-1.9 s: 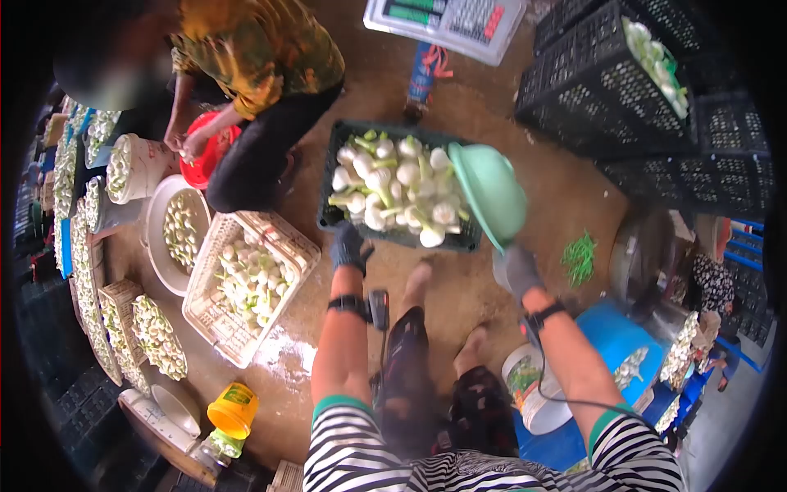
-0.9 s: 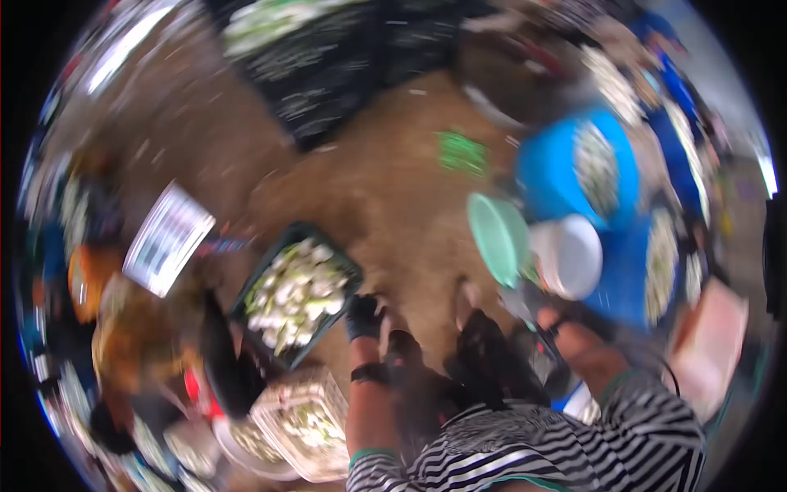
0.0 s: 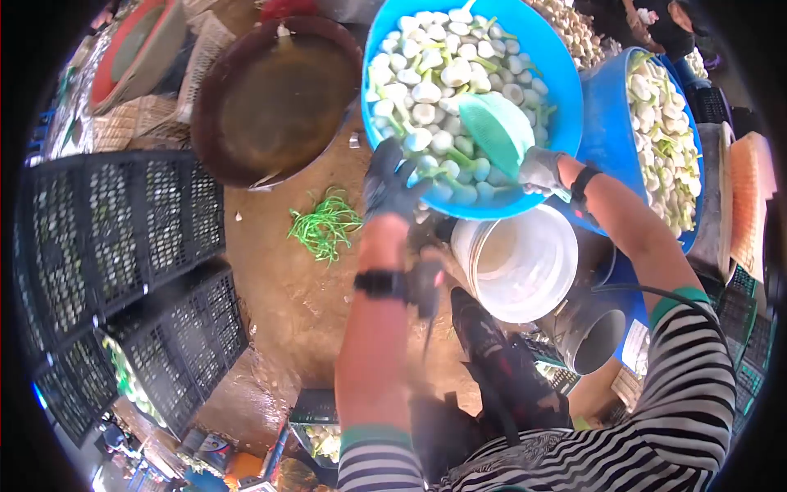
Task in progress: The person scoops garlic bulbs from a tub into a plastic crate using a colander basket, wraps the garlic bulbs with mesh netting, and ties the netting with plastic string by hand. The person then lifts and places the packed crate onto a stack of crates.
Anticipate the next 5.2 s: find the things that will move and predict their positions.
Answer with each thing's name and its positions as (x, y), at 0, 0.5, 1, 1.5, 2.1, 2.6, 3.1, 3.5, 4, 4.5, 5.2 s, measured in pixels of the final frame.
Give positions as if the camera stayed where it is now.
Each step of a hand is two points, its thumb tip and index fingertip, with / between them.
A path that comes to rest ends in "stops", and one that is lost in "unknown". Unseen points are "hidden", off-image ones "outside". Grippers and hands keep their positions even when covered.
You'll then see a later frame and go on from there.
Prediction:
green plastic colander: (497, 133) (468, 130) (506, 141) (362, 304) (328, 447) (320, 435) (327, 441) (327, 439) (332, 432) (331, 431) (333, 407)
scoop of white garlic bulbs: hidden (444, 125) (496, 127) (319, 388) (327, 476) (317, 481) (317, 487) (320, 486) (323, 479) (318, 475) (315, 463)
left hand: (389, 154)/(392, 145) (424, 116)/(415, 133) (492, 109)/(457, 106) (312, 389)/(287, 369) (337, 482)/(334, 471) (347, 466)/(346, 458) (337, 470)/(319, 468) (335, 468)/(329, 460) (327, 479)/(323, 479) (327, 467)/(316, 462) (345, 457)/(344, 451)
right hand: (530, 191)/(536, 192) (480, 158)/(486, 164) (513, 190)/(518, 194) (389, 425)/(393, 421) (351, 485)/(353, 485) (346, 487)/(349, 485) outside outside/(354, 491) (350, 488)/(354, 485) (351, 487)/(353, 483) (354, 478)/(356, 474)

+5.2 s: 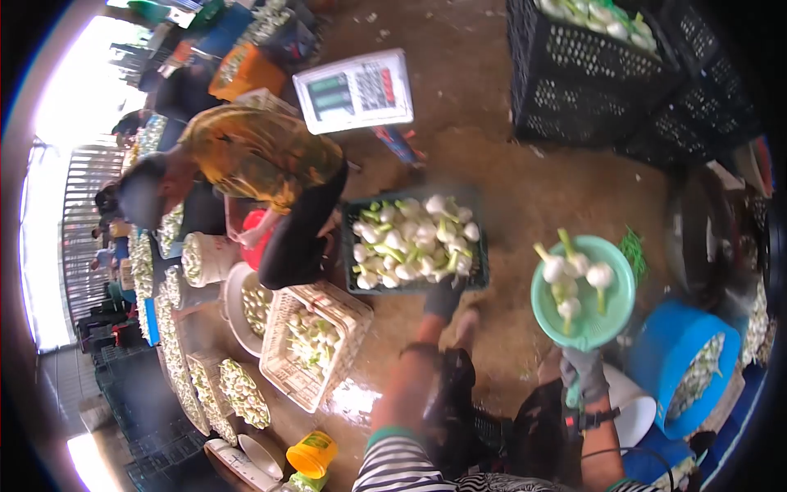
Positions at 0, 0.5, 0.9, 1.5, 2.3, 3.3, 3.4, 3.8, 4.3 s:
green plastic colander: (583, 293) (709, 354) (716, 397) (697, 376) stops
green plastic string strand: hidden hidden hidden hidden (566, 317) (527, 365) (541, 367) (551, 315) (551, 315)
scoop of white garlic bulbs: (572, 280) (725, 343) hidden hidden hidden hidden hidden hidden hidden
left hand: (463, 282)/(451, 274) (508, 344)/(502, 341) (563, 348)/(558, 349) (547, 366)/(551, 354) (590, 323)/(586, 318) (563, 345)/(568, 338) (566, 342)/(569, 331) (513, 321)/(505, 294) (351, 249)/(348, 242)
right hand: (568, 349)/(566, 348) (703, 394)/(695, 411) (710, 392)/(706, 395) (624, 290)/(624, 292) (598, 345)/(601, 333) (635, 301)/(642, 290) (627, 306)/(630, 301) (543, 281)/(540, 274) (471, 230)/(479, 236)

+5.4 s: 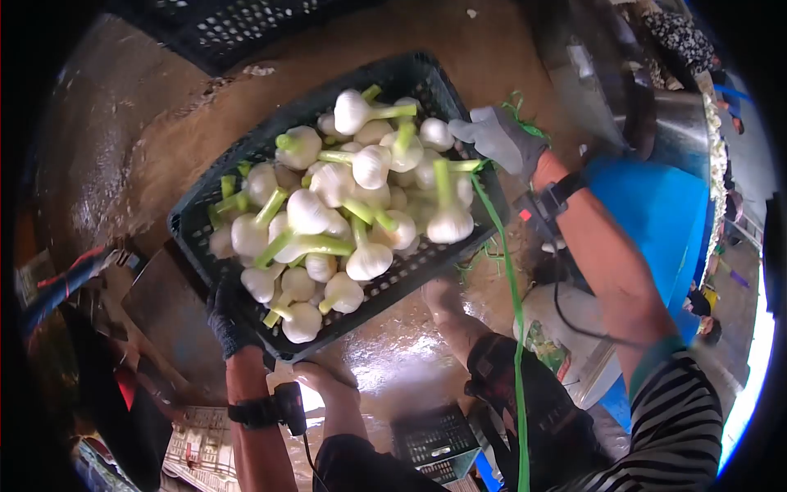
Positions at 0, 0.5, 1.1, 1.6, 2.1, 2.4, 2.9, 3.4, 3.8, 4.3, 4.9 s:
dark plastic crate of garlic: (338, 203) (340, 199) (328, 185) stops
white garlic bulb: hidden hidden hidden hidden hidden hidden (263, 188) (266, 185) (241, 284) hidden hidden
left hand: (223, 281)/(225, 272) (232, 272)/(236, 272) (242, 275)/(195, 263) (437, 248)/(416, 204) (414, 207)/(404, 201) (299, 243)/(285, 221) (291, 200)/(249, 168) (287, 198)/(255, 167) (266, 299)/(225, 265) (294, 302)/(287, 274) (331, 320)/(329, 303)
right hand: (452, 124)/(462, 145) (455, 136)/(456, 146) (526, 162)/(500, 160) (506, 226)/(504, 205) (443, 240)/(434, 216) (456, 236)/(429, 198) (426, 160)/(415, 141) (384, 139)/(371, 101) (315, 217)/(294, 193) (385, 249)/(361, 209) (393, 283)/(372, 255)

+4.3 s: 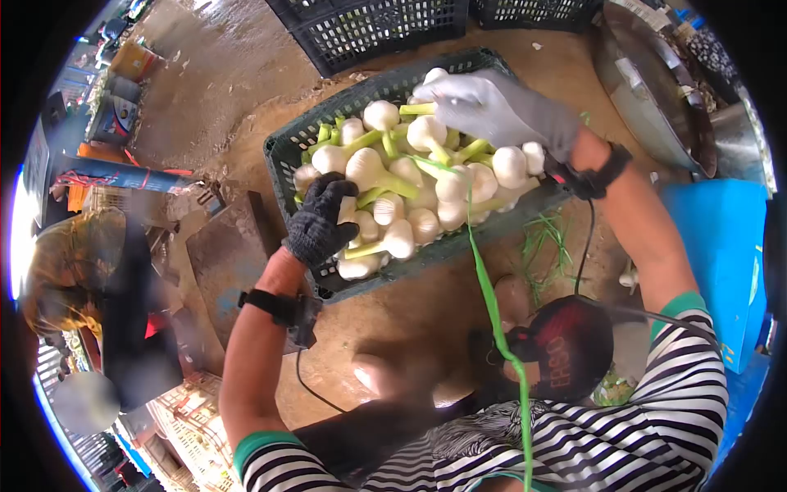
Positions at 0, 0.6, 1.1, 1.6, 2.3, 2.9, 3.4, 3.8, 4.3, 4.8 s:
white garlic bulb: hidden (482, 105) (482, 105) (482, 105) (482, 105) (488, 106) (488, 93) (541, 91) (450, 107) (466, 109)
left hand: (353, 229)/(355, 191) (385, 253)/(387, 232) (387, 251)/(394, 218) (475, 378)/(491, 361) (544, 156)/(544, 131) (487, 124)/(497, 93) (487, 112)/(489, 88) (516, 104)/(537, 78) (451, 136)/(437, 96) (439, 134)/(410, 90)
right hand: (442, 122)/(426, 102) (454, 199)/(436, 166) (451, 190)/(467, 175) (584, 139)/(577, 125) (583, 153)/(580, 162) (577, 148)/(565, 143) (573, 152)/(560, 149) (546, 76)/(527, 74) (496, 134)/(481, 123) (557, 90)/(541, 77)

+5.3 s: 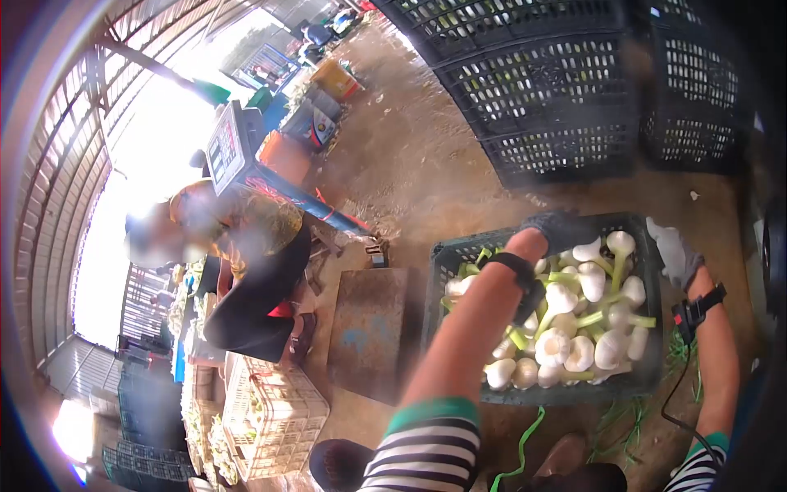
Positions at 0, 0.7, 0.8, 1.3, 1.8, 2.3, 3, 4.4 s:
green mesh netting: hidden hidden hidden hidden (600, 244) (577, 247) (592, 254) (560, 225)
left hand: (592, 240)/(577, 205) (594, 255)/(579, 213) (592, 253)/(578, 213) (590, 249)/(579, 218) (589, 257)/(590, 210) (630, 286)/(638, 261) (532, 416)/(559, 385) (444, 280)/(446, 273)
right hand: (652, 216)/(650, 247) (655, 217)/(648, 228) (643, 208)/(634, 227) (639, 213)/(636, 214) (627, 270)/(632, 263) (662, 340)/(655, 332) (671, 344)/(666, 358) (463, 254)/(474, 218)

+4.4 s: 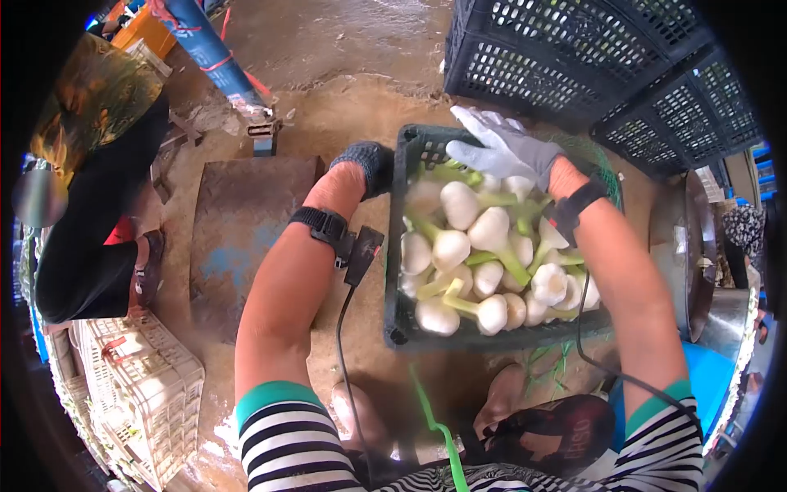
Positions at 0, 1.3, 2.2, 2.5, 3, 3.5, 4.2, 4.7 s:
green mesh netting: (578, 160) (593, 181) (509, 193) (516, 201) (582, 245) (549, 209) (603, 222) (621, 226)
left hand: (392, 181)/(392, 173) (503, 139)/(487, 128) (362, 281)/(369, 277) (367, 300)/(374, 307) (478, 239)/(467, 244) (423, 170)/(416, 164) (419, 174)/(422, 193) (392, 156)/(413, 176)
right hand: (456, 152)/(465, 110) (457, 170)/(463, 104) (536, 357)/(526, 327) (540, 351)/(530, 327) (545, 351)/(542, 333) (678, 297)/(686, 277) (659, 236)/(651, 252) (677, 231)/(674, 253)

